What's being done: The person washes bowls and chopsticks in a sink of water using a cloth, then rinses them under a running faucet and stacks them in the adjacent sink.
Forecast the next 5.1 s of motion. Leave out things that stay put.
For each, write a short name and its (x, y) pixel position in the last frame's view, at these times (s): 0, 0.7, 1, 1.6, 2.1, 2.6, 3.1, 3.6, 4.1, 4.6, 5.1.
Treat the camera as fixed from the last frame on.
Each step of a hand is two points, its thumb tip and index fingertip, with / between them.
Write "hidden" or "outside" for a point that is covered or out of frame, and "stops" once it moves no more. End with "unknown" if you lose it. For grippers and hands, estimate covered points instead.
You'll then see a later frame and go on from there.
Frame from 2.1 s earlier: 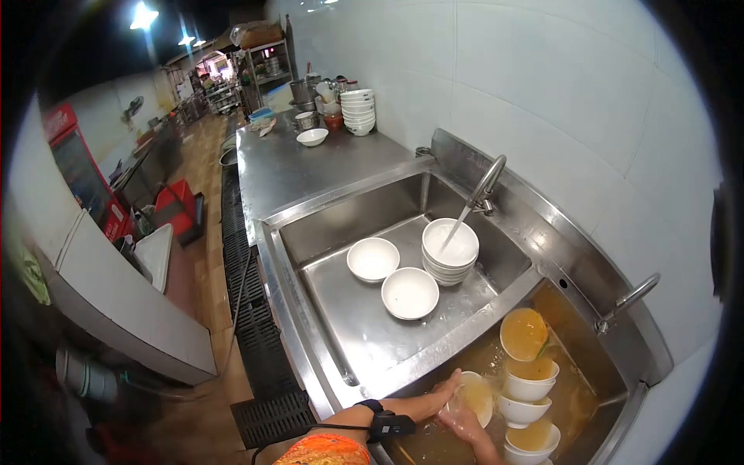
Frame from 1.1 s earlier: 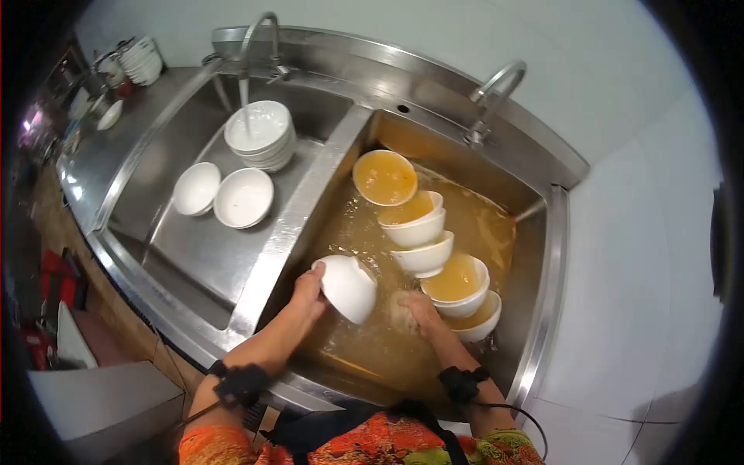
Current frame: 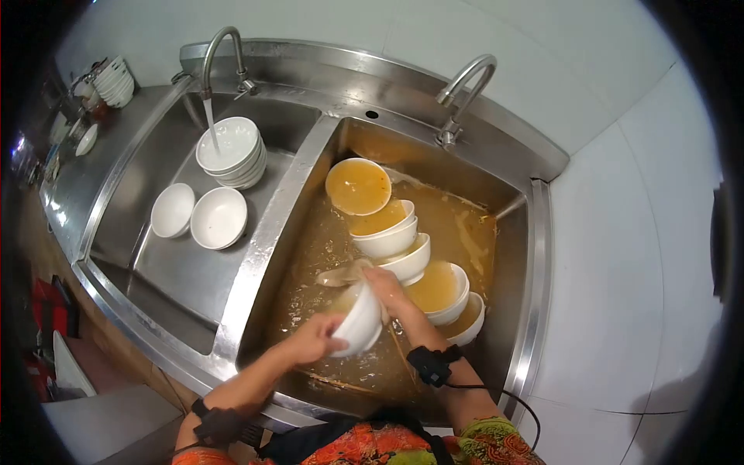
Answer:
white bowl: (356, 320) (343, 313) (342, 303) (350, 303) (367, 317) (224, 177) (223, 136) stops
white bowl: (407, 259) (407, 259) (407, 259) (407, 259) (407, 259) (407, 259) (407, 259) (407, 259) (401, 266) (379, 313) (362, 316)
beige dishcloth: (345, 274) (386, 281) (349, 291) (339, 289) (353, 309) (368, 329) (374, 354) (380, 364) (403, 349) (399, 295) (382, 330)
left hand: (347, 346)/(356, 323) (319, 310)/(322, 296) (333, 282)/(331, 277) (332, 291)/(331, 294) (354, 337)/(370, 305) (191, 188)/(205, 185) (196, 132)/(202, 149) (404, 276)/(399, 264) (398, 266)/(397, 260) (379, 318)/(384, 311) (354, 309)/(359, 301)
right hand: (363, 271)/(360, 271) (380, 301)/(376, 275) (349, 304)/(354, 281) (331, 295)/(331, 282) (373, 309)/(366, 283) (367, 329)/(364, 306) (379, 358)/(369, 343) (382, 371)/(378, 359) (402, 339)/(404, 326) (401, 313)/(401, 293) (385, 294)/(375, 302)

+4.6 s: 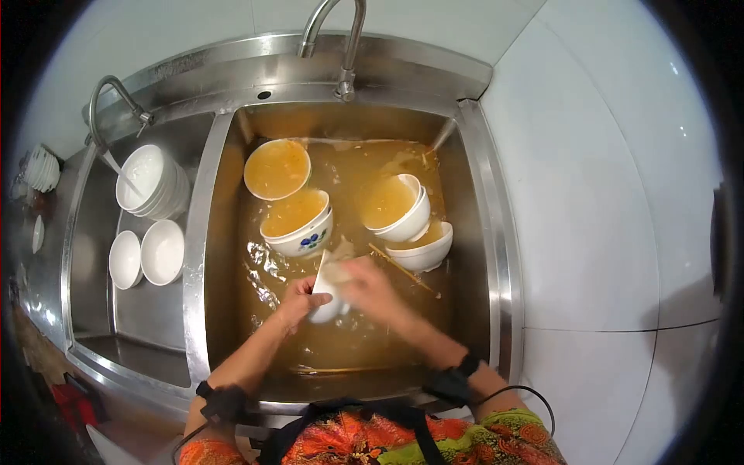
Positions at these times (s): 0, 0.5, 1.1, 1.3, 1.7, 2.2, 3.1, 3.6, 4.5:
white bowl: (328, 291) (312, 299) (314, 287) (308, 291) (289, 290) (293, 295) (311, 297) (318, 305) (300, 293)
beige dishcloth: (338, 267) (347, 304) (319, 255) (330, 261) (312, 275) (336, 290) (307, 265) (356, 278) (308, 294)
left hand: (329, 296)/(333, 286) (300, 296)/(305, 285) (297, 276)/(303, 273) (275, 280)/(285, 278) (259, 292)/(269, 288) (263, 278)/(269, 283) (302, 283)/(300, 281) (330, 349)/(318, 345) (282, 279)/(279, 272)
right hand: (345, 285)/(341, 264) (337, 267)/(331, 278) (328, 273)/(333, 246) (344, 260)/(335, 260) (310, 309)/(314, 284) (334, 288)/(336, 278) (303, 293)/(301, 281) (350, 293)/(346, 270) (300, 320)/(292, 307)

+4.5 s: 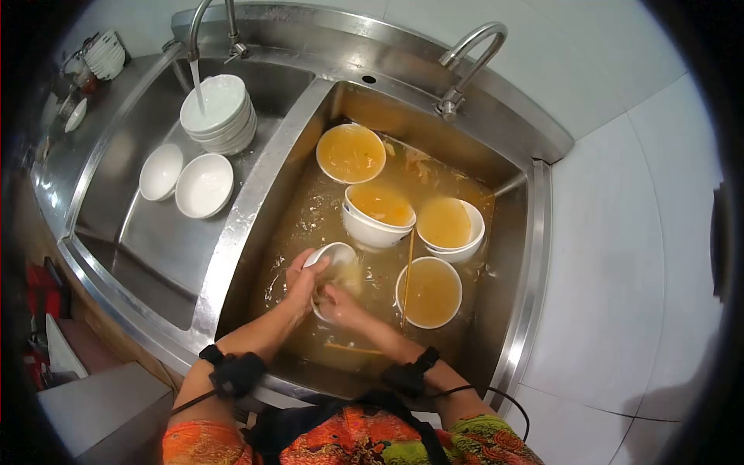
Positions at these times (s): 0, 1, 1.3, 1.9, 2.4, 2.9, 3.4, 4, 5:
white bowl: (335, 279) (346, 309) (335, 288) (344, 260) (332, 262) (202, 191) (150, 212) (165, 227) (162, 237)
beige dishcloth: (339, 282) (338, 271) (352, 320) (367, 216) (366, 270) (344, 323) (369, 333) (425, 298) (414, 296)
wooden chopsticks: (408, 277) (408, 277) (408, 277) (408, 277) (408, 277) (408, 277) (408, 277) (420, 258) (413, 285)
left hand: (325, 259)/(321, 251) (327, 296)/(342, 272) (309, 292)/(327, 250) (328, 251)/(349, 214) (315, 259)/(330, 217) (180, 243)/(164, 165) (129, 209)/(135, 209) (144, 238)/(147, 237) (394, 288)/(402, 281)
right hand: (322, 305)/(319, 290) (346, 269)/(343, 245) (353, 300)/(349, 298) (366, 232)/(375, 210) (370, 258)/(372, 242) (337, 321)/(339, 301) (363, 337)/(371, 325) (414, 309)/(427, 295) (419, 308)/(424, 292)

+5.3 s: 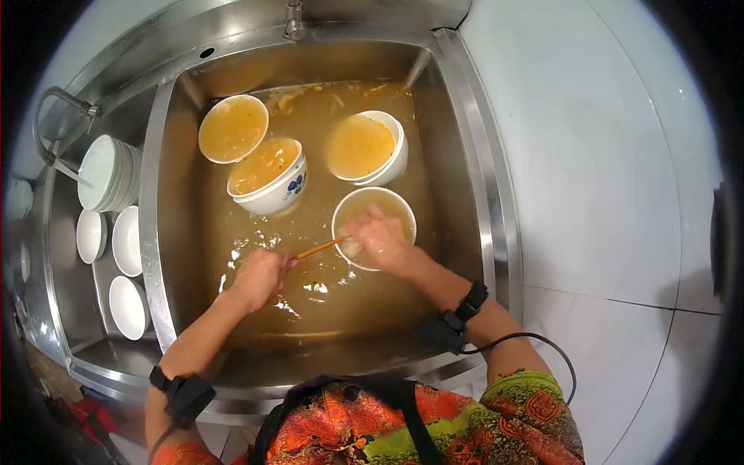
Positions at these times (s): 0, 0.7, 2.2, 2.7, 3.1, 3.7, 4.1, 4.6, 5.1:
white bowl: (373, 228) (373, 228) (373, 228) (373, 228) (373, 228) (373, 228) (364, 227) (329, 247) (318, 257)
beige dishcloth: (351, 244) (345, 231) (275, 269) (258, 287) (277, 314) (344, 233) (337, 249) (357, 246) (334, 259)
wooden chopsticks: (316, 250) (277, 264) (306, 253) (293, 253) (196, 259) (162, 286) (146, 300) stops
left hand: (291, 264)/(288, 263) (266, 304)/(269, 305) (278, 289)/(282, 297) (230, 256)/(237, 255) (83, 284)/(94, 282) (93, 266)/(94, 251) (338, 227)/(336, 233) (300, 251)/(301, 227) (290, 255)/(296, 232)
right hand: (362, 244)/(356, 233) (343, 249)/(346, 220) (271, 262)/(263, 240) (259, 300)/(251, 271) (287, 323)/(271, 297) (342, 267)/(338, 221) (329, 260)/(335, 212) (330, 270)/(323, 255) (344, 269)/(332, 255)

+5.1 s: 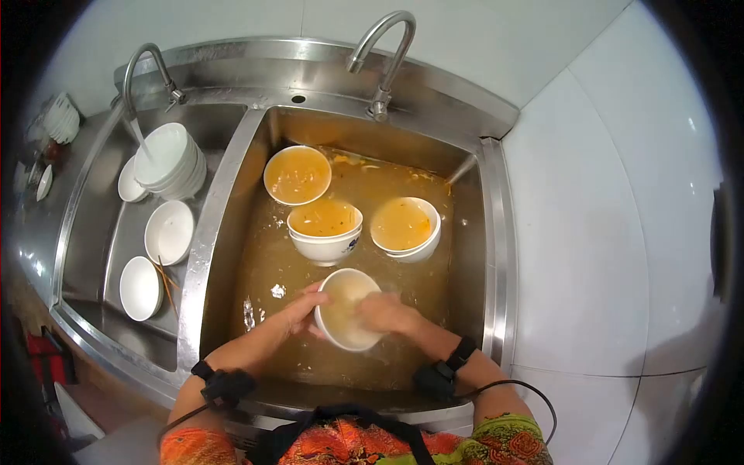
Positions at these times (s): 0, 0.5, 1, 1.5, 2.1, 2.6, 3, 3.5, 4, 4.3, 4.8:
white bowl: (350, 309) (356, 318) (374, 260) (337, 323) (299, 306) (289, 308) (288, 306) (308, 305) (333, 318) (331, 330) (306, 308)
beige dishcloth: (362, 315) (353, 287) (370, 302) (388, 301) (354, 312) (329, 300) (303, 281) (360, 314) (370, 298) (367, 287) (350, 342)
left hand: (331, 301)/(336, 283) (338, 310)/(348, 287) (343, 282)/(346, 233) (295, 289)/(316, 291) (274, 299)/(289, 294) (255, 299)/(266, 296) (261, 293)/(268, 296) (301, 304)/(301, 292) (312, 332)/(316, 310) (312, 359)/(320, 327) (299, 341)/(302, 310)
right hand: (369, 325)/(360, 312) (360, 295)/(368, 275) (379, 288)/(371, 282) (373, 316)/(380, 278) (361, 312)/(356, 292) (325, 289)/(324, 293) (311, 285)/(313, 270) (368, 297)/(363, 292) (362, 257)/(347, 260) (349, 255)/(338, 249) (351, 344)/(347, 331)

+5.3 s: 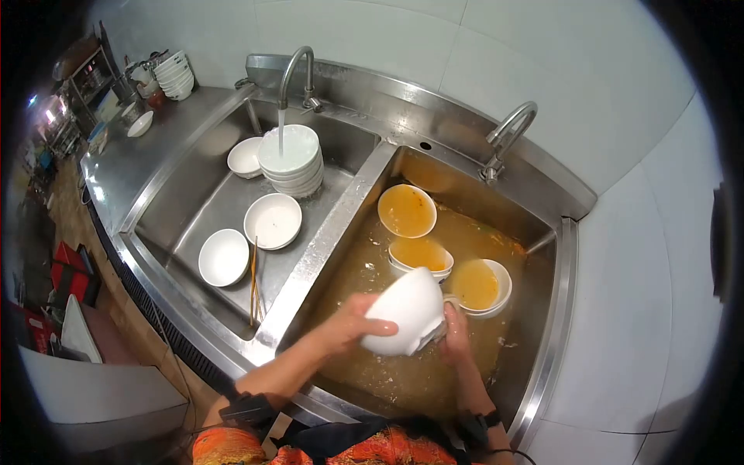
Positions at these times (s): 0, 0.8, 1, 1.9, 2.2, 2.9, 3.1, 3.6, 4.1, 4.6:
white bowl: (403, 313) (225, 202) (225, 206) (260, 194) stops
white bowl with blue flowers: (479, 286) (479, 286) (479, 286) (497, 281) (508, 279) (433, 324) (425, 336) (419, 335) (415, 355) (419, 329)
beige dishcloth: (443, 320) (478, 316) (495, 271) (476, 265) (530, 262) (411, 318) (410, 340) (407, 360) (427, 318) (422, 342)
left hand: (395, 331)/(406, 307) (229, 201)/(227, 196) (230, 212)/(224, 204) (420, 291)/(418, 294) (440, 290)/(435, 290) (406, 313)/(408, 311) (417, 323)/(413, 313) (400, 327)/(403, 312) (401, 338)/(404, 339) (398, 328)/(414, 305)
right hand: (444, 308)/(434, 300) (500, 310)/(494, 307) (509, 262)/(505, 261) (477, 281)/(482, 272) (523, 272)/(523, 262) (410, 341)/(408, 333) (415, 346)/(419, 327) (404, 355)/(398, 344) (425, 327)/(432, 306) (422, 336)/(422, 331)

